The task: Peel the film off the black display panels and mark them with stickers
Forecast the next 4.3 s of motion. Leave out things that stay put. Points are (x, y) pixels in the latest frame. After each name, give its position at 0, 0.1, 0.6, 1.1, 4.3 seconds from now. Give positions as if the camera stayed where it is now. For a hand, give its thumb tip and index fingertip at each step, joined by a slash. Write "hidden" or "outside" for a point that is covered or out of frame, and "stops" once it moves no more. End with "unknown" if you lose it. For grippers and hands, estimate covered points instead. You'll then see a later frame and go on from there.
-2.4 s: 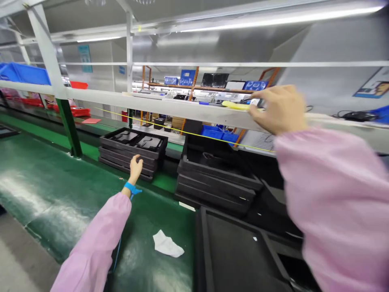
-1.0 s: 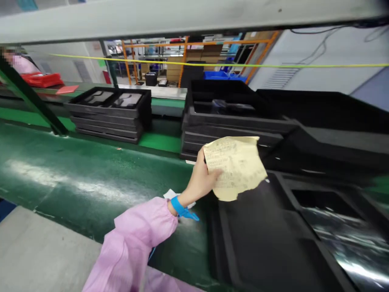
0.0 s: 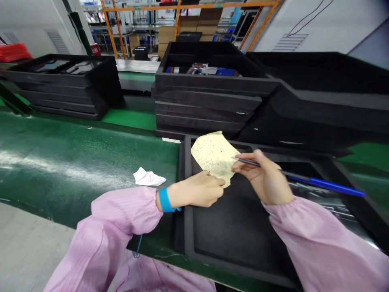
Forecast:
pen with blue cap: (298, 178) (282, 169) (259, 176) (258, 176) hidden
left hand: (218, 193)/(214, 194) (217, 201)/(213, 198) (230, 222)/(223, 196) (229, 221)/(222, 196) (257, 263)/(293, 258)
right hand: (249, 150)/(236, 158) (229, 158)/(226, 168) (213, 168)/(225, 182) (213, 170)/(225, 182) outside

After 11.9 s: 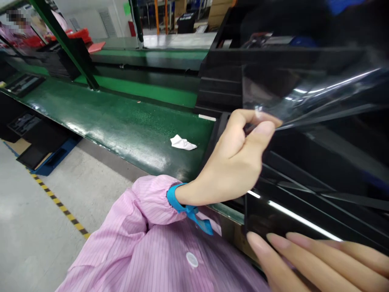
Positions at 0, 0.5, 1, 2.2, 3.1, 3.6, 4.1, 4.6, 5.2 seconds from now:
black display panel with film: (319, 182) (374, 97) (249, 81) (250, 82) hidden hidden (337, 101) (304, 70) (356, 50)
sheet of red dot stickers: hidden hidden hidden hidden (352, 1) outside outside (369, 108) (330, 114)
left hand: (268, 120)/(278, 126) (312, 85)/(280, 58) (220, 85)/(211, 58) (214, 84)/(218, 67) (323, 55)/(295, 96) (309, 72)/(302, 101) (336, 68)/(321, 107) (261, 44)/(293, 82) (316, 90)/(331, 95)

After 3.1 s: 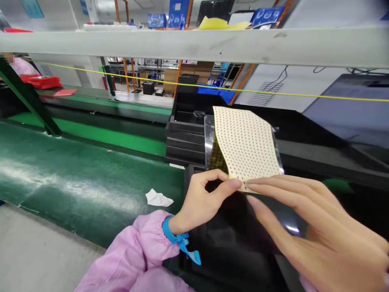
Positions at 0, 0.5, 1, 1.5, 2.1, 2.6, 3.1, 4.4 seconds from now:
black display panel with film: (328, 191) (318, 185) (265, 209) (236, 173) (257, 170) (259, 169) (220, 156) (208, 160)
sheet of red dot stickers: (246, 148) (263, 144) (289, 149) (284, 222) (267, 225) (266, 227) (245, 192) hidden
left hand: (245, 176)/(238, 194) (240, 180)/(243, 198) (254, 185)/(256, 206) (206, 152)/(231, 174) (249, 194)/(257, 196) (242, 188)/(257, 194) (214, 165)/(222, 171) (183, 144)/(173, 130)
right hand: (256, 195)/(245, 186) (256, 197)/(251, 188) (334, 123)/(312, 119) (309, 205)/(298, 170) (271, 188)/(259, 177) (258, 188)/(251, 191) (204, 217)/(198, 223) unknown

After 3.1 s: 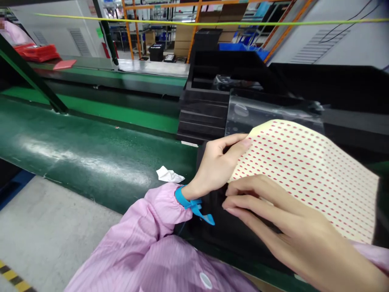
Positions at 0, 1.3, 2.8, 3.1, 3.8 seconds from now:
black display panel with film: (267, 126) (250, 130) (224, 120) (267, 163) (279, 72)
small round red-marked sticker: hidden (215, 188) (195, 171) (204, 181) hidden
left hand: (254, 139)/(265, 147) (213, 109)/(197, 92) (195, 113)/(166, 96) (241, 131)/(221, 101) (184, 113)/(176, 103)

